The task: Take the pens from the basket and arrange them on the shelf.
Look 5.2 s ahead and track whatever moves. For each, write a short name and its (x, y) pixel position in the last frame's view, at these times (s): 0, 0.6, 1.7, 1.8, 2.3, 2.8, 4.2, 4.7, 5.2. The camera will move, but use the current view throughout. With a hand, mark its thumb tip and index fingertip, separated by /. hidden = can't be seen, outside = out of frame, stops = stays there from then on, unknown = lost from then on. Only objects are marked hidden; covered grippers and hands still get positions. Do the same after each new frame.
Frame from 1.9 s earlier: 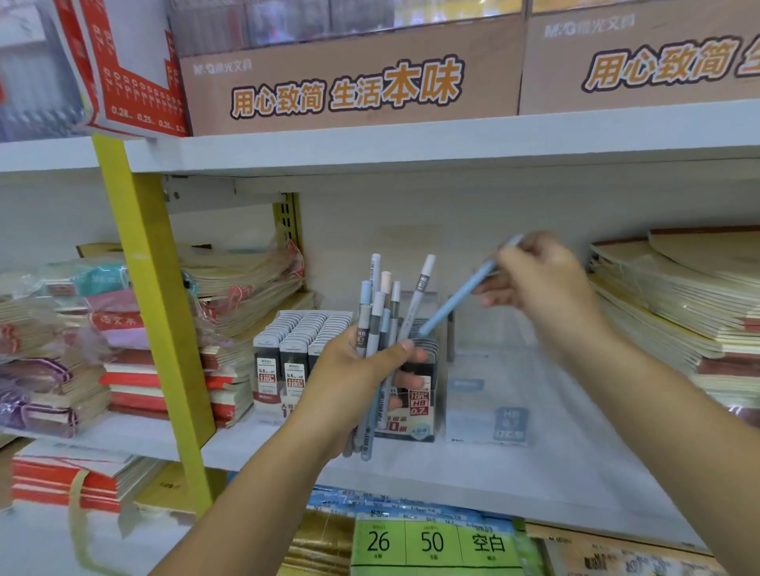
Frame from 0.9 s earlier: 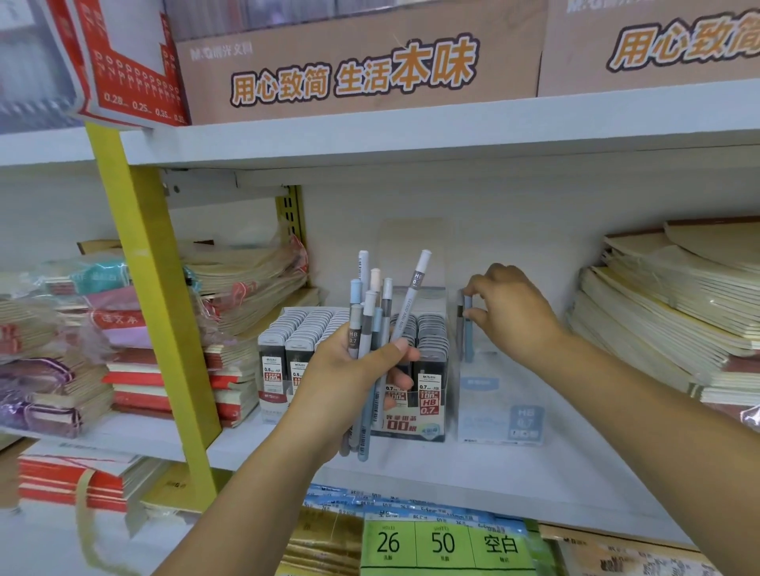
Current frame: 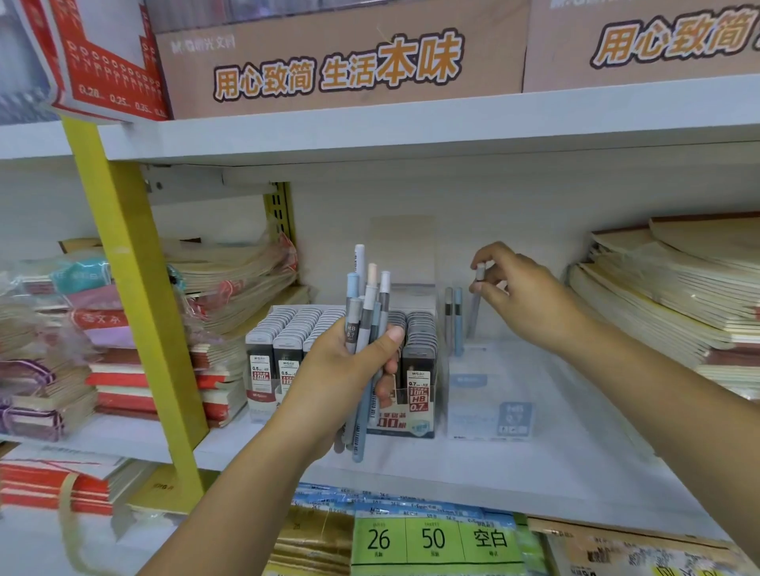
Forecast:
bunch of blue and grey pens: (362, 350) (356, 353) (377, 360) (376, 361) (369, 360) (393, 364) (366, 375) (391, 372) (366, 373)
grey pen with white cap: (475, 303) (468, 320) (469, 323) (469, 323) (469, 323) hidden hidden hidden hidden
grey pen with white cap: (384, 309) (376, 312) (501, 287) (490, 302) (472, 322) hidden (472, 331) stops
pale pink pen: (370, 292) (365, 297) (397, 310) (394, 310) (386, 306) (423, 312) (484, 320) (485, 322) (486, 326)
grey pen with white cap: (360, 277) (354, 281) (385, 289) (381, 289) (374, 284) (412, 293) (385, 303) (413, 313) (479, 297)
light blue pen: hidden hidden hidden hidden hidden (401, 391) (379, 390) (407, 386) (376, 383)
left hand: (398, 328)/(387, 342) (390, 329)/(385, 333) (416, 338)/(403, 353) (412, 341)/(398, 356) (403, 337)/(403, 346) (433, 346)/(439, 341) (399, 348)/(406, 341) (428, 356)/(434, 348) (414, 334)/(416, 339)
right hand: (473, 286)/(471, 268) (466, 300)/(467, 283) (513, 249)/(525, 224) (490, 275)/(496, 254) (468, 299)/(474, 279) (434, 290)/(420, 286) (477, 293)/(488, 281) (439, 283)/(425, 277) (509, 271)/(516, 263)

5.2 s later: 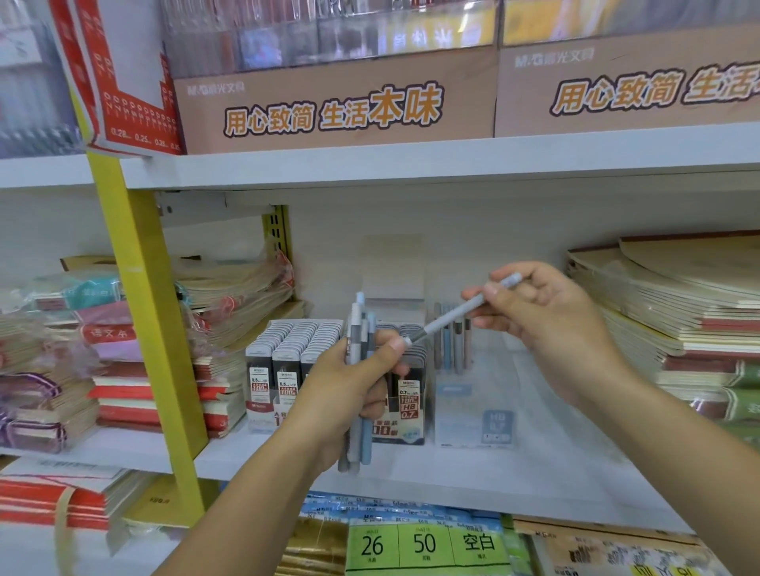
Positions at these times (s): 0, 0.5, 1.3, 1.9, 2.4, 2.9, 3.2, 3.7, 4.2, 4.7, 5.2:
bunch of blue and grey pens: (359, 380) (370, 328) (355, 371) (357, 374) (379, 389) (358, 373) (350, 376) (349, 379) (367, 386) (357, 371) (356, 371)
grey pen with white cap: (461, 310) (434, 339) (460, 331) (458, 345) hidden hidden hidden hidden hidden hidden hidden
light blue pen: (368, 390) (367, 387) (365, 382) (368, 385) (422, 358) (449, 326) (443, 336) stops
grey pen with white cap: hidden hidden hidden hidden (383, 405) (372, 400) (366, 397) (356, 392) (405, 363) (475, 308) (459, 342)
light blue pen: hidden hidden hidden hidden hidden hidden hidden hidden (377, 380) (377, 336) (374, 335)
left hand: (402, 344)/(405, 349) (405, 329)/(401, 331) (380, 334)/(383, 339) (389, 343)/(390, 345) (422, 354)/(429, 360) (384, 363)/(387, 368) (378, 355)/(380, 365) (377, 351)/(386, 348) (399, 351)/(419, 357) (377, 340)/(402, 350) (376, 342)/(396, 341)
right hand: (487, 286)/(493, 279) (415, 347)/(397, 330) (457, 322)/(454, 297) (448, 325)/(463, 311) (436, 305)/(430, 310) (446, 302)/(452, 290) (438, 314)/(443, 303) (441, 316)/(448, 306) (431, 305)/(426, 304) (489, 258)/(492, 257) (456, 316)/(462, 312)

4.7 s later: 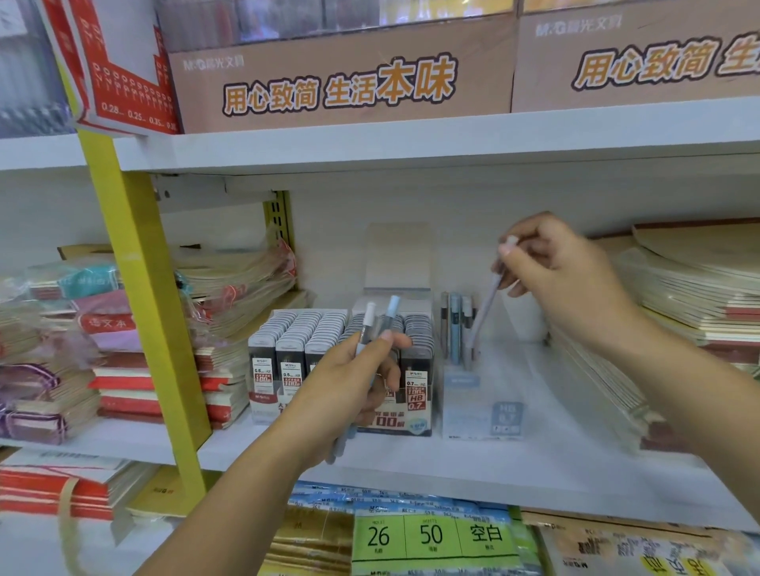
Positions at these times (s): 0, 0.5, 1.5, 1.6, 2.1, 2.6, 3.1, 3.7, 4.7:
bunch of blue and grey pens: (365, 362) (363, 363) (364, 363) (365, 358) (360, 365) (364, 362) (389, 348) (366, 330) hidden
grey pen with white cap: (489, 297) (470, 333) (468, 343) (468, 343) hidden hidden hidden hidden hidden
light blue pen: (385, 327) (381, 326) (486, 285) (468, 309) (457, 334) (454, 337) stops
grey pen with white cap: hidden hidden hidden hidden (366, 370) (370, 366) (443, 314) (454, 317) hidden
grey pen with white cap: hidden hidden hidden hidden hidden hidden (389, 344) (366, 328) (411, 324)
left hand: (385, 331)/(411, 341) (384, 333)/(404, 332) (392, 340)/(408, 357) (391, 349)/(392, 363) (377, 336)/(396, 340) (377, 343)/(397, 351) (405, 340)/(425, 341) (376, 331)/(390, 344) (410, 344)/(433, 344)
right hand: (503, 246)/(507, 245) (466, 307)/(473, 302) (506, 240)/(508, 232) (472, 276)/(474, 266) (453, 311)/(458, 296) (461, 301)/(460, 291) (473, 275)/(463, 270) (453, 292)/(453, 280) (425, 305)/(414, 275)

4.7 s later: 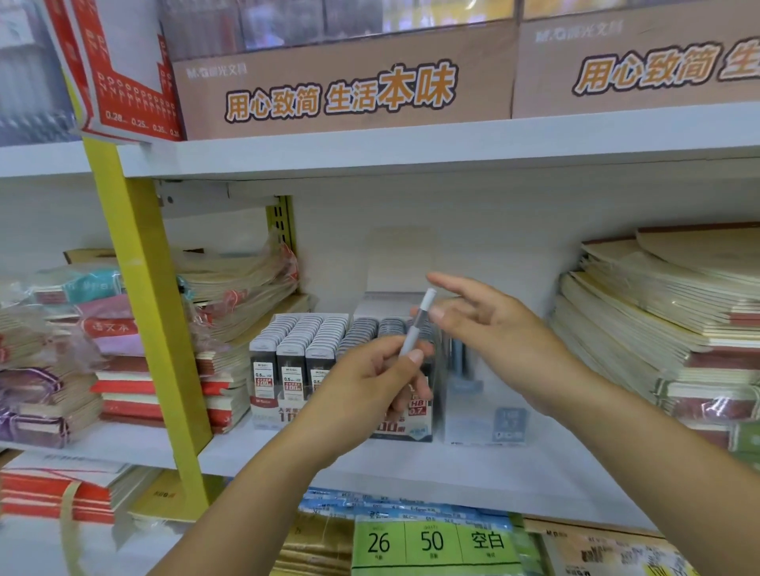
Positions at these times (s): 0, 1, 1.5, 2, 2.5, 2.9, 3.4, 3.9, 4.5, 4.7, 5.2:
grey pen with white cap: (414, 329) (481, 343) (473, 345) hidden hidden hidden hidden hidden hidden hidden hidden
left hand: (414, 349)/(436, 349) (442, 411)/(443, 375) (384, 538)/(388, 510) outside outside outside outside outside outside outside outside
right hand: (429, 310)/(417, 280) (470, 330)/(480, 310) (496, 473)/(489, 460) outside outside outside outside outside outside outside outside

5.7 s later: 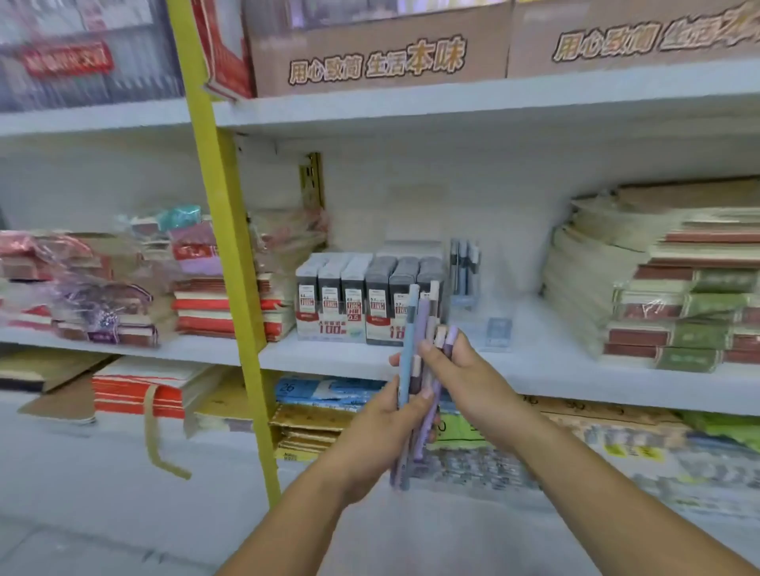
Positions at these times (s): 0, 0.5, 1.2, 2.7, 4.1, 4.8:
bunch of pastel pens: (418, 386) (438, 274) (423, 262) (423, 267) (396, 282) (397, 283)
purple pen: hidden (472, 266) (500, 248) (486, 246) stops
light blue pen: (407, 344) (440, 230) (428, 219) (453, 255) (464, 260) (465, 262)
pale pink pen: hidden (453, 218) hidden (456, 232) (425, 231) (502, 237)
purple pen: hidden hidden (428, 206) (435, 231) (401, 233) (400, 234)
left hand: (432, 384)/(442, 392) (453, 263)/(456, 270) (437, 247)/(438, 262) (444, 273)/(442, 278) (417, 273)/(417, 282) (418, 273)/(420, 279)
right hand: (418, 336)/(409, 336) (503, 226)/(497, 213) (497, 231)/(498, 222) (484, 208)/(490, 198) (468, 228)/(462, 217) (496, 228)/(501, 205)

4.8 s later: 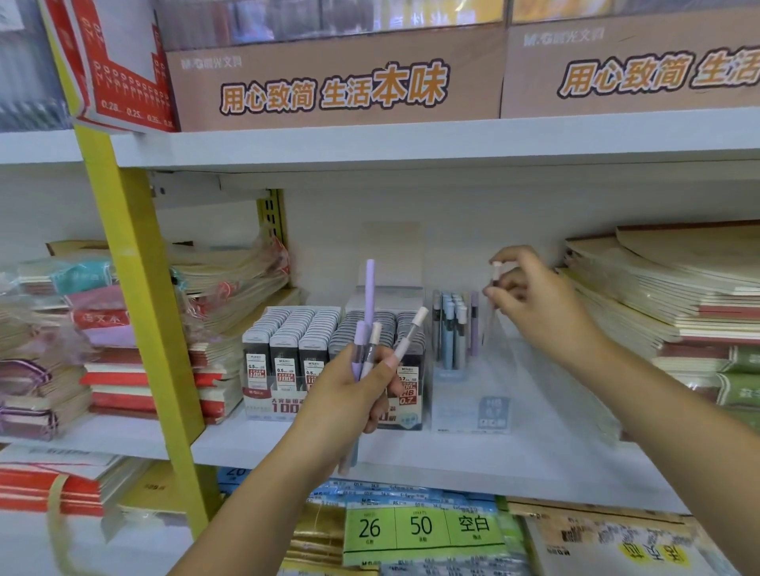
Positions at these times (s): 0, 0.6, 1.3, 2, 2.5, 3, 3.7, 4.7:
bunch of pastel pens: (365, 368) (362, 370) (387, 383) (376, 379) (374, 378) (401, 380) (348, 349) (386, 345)
pale pink pen: (490, 303) (472, 321) hidden hidden hidden hidden hidden hidden
pale pink pen: (404, 342) (402, 342) (436, 349) (476, 322) (473, 332) (472, 329) stops
purple pen: (368, 305) (368, 302) (398, 302) (379, 307) (376, 308) (423, 316) (439, 348) (479, 318)
left hand: (391, 356)/(394, 363) (389, 355)/(393, 360) (420, 351)/(423, 357) (400, 360)/(397, 376) (396, 355)/(396, 377) (429, 366)/(424, 384) (386, 346)/(389, 342) (406, 327)/(410, 341)
right hand: (484, 291)/(488, 266) (469, 310)/(472, 288) (462, 298)/(462, 284) (467, 307)/(483, 287) (472, 313)/(471, 302) (438, 296)/(430, 270) (467, 349)/(466, 344) (479, 305)/(474, 276)

